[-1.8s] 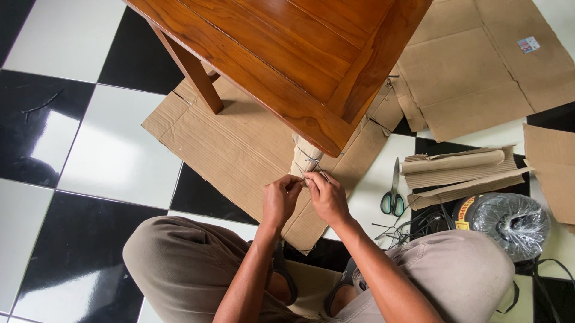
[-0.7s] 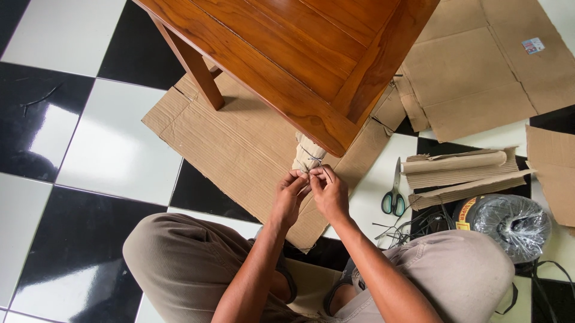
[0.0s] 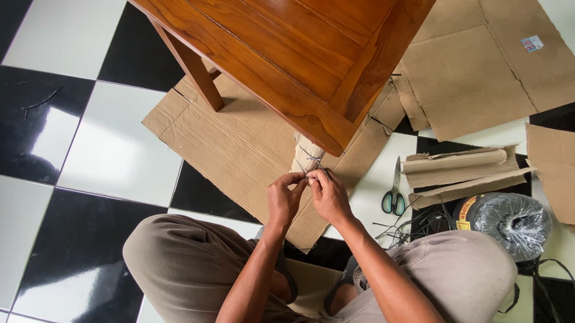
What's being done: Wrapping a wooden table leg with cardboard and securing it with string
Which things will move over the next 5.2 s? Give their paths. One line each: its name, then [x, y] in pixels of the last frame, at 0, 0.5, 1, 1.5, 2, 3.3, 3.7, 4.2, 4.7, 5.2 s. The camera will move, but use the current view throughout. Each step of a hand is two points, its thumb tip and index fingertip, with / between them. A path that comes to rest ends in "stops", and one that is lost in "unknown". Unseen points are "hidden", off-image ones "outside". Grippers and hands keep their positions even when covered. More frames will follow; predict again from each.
short black plastic string: [306, 174] [308, 170] [312, 167] [316, 167] [314, 174] [311, 174] stops
left hand: [307, 182]/[306, 177] [302, 174]/[299, 173] [304, 170]/[303, 169] [306, 177]/[304, 177] [320, 181]/[315, 179] [308, 190]/[308, 182] [308, 190]/[309, 184] [309, 189]/[311, 185] [307, 186]/[311, 183] [308, 186]/[312, 188]
right hand: [313, 182]/[308, 178] [320, 172]/[321, 171] [325, 170]/[327, 171] [329, 168]/[331, 169] [320, 185]/[316, 185] [310, 179]/[310, 177] [307, 178]/[314, 177] [312, 179]/[313, 177] [315, 183]/[310, 179] [314, 180]/[308, 176]

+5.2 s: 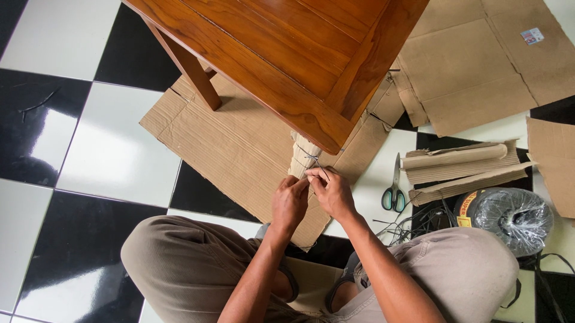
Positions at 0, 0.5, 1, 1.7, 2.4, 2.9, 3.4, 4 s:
left hand: [306, 185]/[311, 188] [303, 179]/[306, 175] [307, 173]/[306, 177] [305, 172]/[308, 173] [303, 176]/[304, 171] [302, 177]/[304, 172] [297, 169]/[298, 165] [297, 167]/[297, 164]
right hand: [312, 179]/[306, 175] [313, 176]/[309, 174] [312, 176]/[307, 174] [314, 174]/[309, 172] [311, 178]/[307, 173] [312, 176]/[308, 173] [319, 171]/[319, 170] [322, 176]/[325, 175]

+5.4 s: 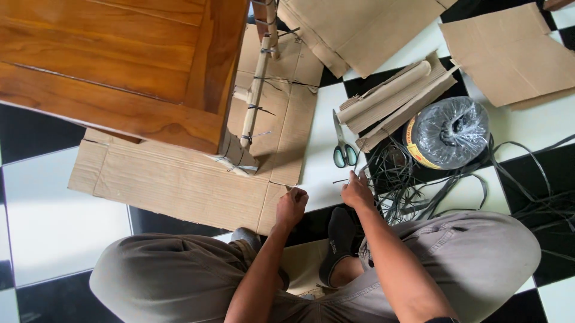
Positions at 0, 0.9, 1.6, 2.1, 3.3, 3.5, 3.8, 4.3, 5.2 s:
short black plastic string: [346, 180] [350, 190] [354, 188] [295, 190] [266, 182] [268, 185] [271, 182] [232, 151] [241, 180]
left hand: [306, 199]/[305, 197] [309, 205]/[308, 204] [309, 206]/[308, 203] [291, 184]/[298, 188] [272, 198]/[274, 194] [261, 195]/[264, 190] [212, 179]/[208, 166] [213, 156]/[221, 152] [231, 180]/[234, 181]
right hand: [346, 184]/[353, 172] [353, 178]/[355, 171] [358, 186]/[363, 177] [304, 196]/[294, 184] [259, 177]/[261, 176] [262, 166]/[265, 168] [256, 133]/[254, 133] [250, 141]/[252, 135] [256, 173]/[258, 171]

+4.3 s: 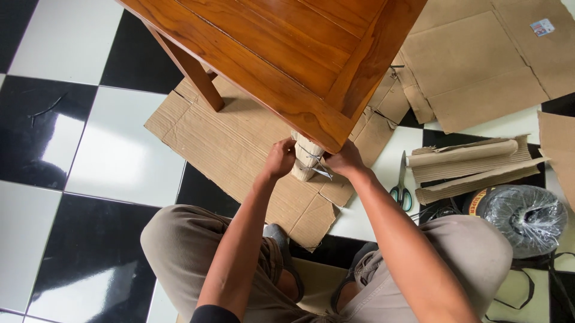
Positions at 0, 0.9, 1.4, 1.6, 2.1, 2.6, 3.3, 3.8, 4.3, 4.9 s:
short black plastic string: [308, 153] [306, 181] [307, 183] [307, 185] [309, 188] [305, 183] [302, 177] [303, 173] [302, 173] [304, 178]
left hand: [293, 151]/[301, 150] [299, 178]/[300, 179] [310, 181]/[309, 183] [311, 181]/[309, 183] [310, 188]/[308, 189] [304, 190]/[302, 184] [303, 177]/[302, 178] [306, 177]/[304, 177] [301, 182]/[304, 173] [300, 180]/[298, 177]
right hand: [328, 150]/[330, 146] [324, 180]/[324, 179] [313, 193]/[311, 194] [309, 196]/[309, 199] [312, 185]/[309, 183] [308, 181]/[309, 181] [306, 182]/[305, 181] [309, 181]/[308, 181] [306, 180]/[305, 181] [315, 180]/[312, 178]

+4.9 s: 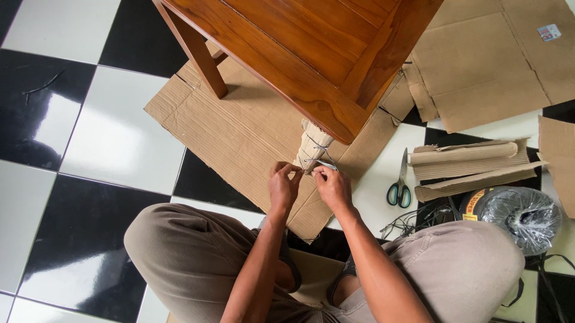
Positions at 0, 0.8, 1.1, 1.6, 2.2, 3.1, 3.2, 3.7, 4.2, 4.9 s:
left hand: [302, 174]/[301, 171] [297, 164]/[296, 166] [298, 167]/[297, 168] [311, 174]/[309, 174] [312, 183]/[311, 181] [305, 183]/[308, 176] [304, 181]/[308, 175] [306, 169]/[306, 172] stops
right hand: [317, 175]/[314, 173] [322, 171]/[325, 171] [323, 174]/[325, 175] [313, 187]/[310, 187] [308, 172]/[309, 172] stops

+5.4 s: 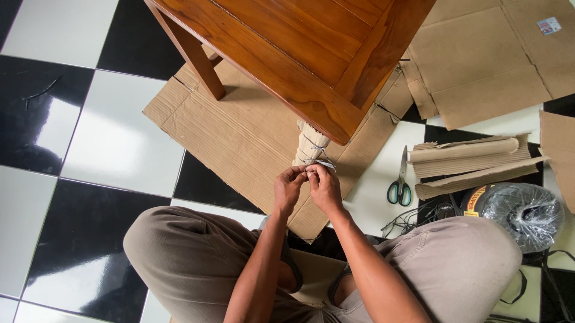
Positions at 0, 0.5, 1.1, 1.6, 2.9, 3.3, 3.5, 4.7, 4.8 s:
left hand: [306, 175]/[306, 167] [304, 173]/[303, 166] [303, 169]/[304, 169] [306, 168]/[305, 169] [305, 171]/[307, 172] [300, 167]/[302, 167] [298, 167]/[300, 167] [308, 168]/[309, 170] [308, 167]/[309, 170]
right hand: [309, 174]/[307, 171] [310, 173]/[309, 170] [309, 172]/[309, 171] [312, 173]/[307, 170] [311, 173]/[309, 170] [319, 174]/[318, 172] [320, 173]/[321, 173] [317, 180]/[320, 182] [318, 180]/[320, 182]

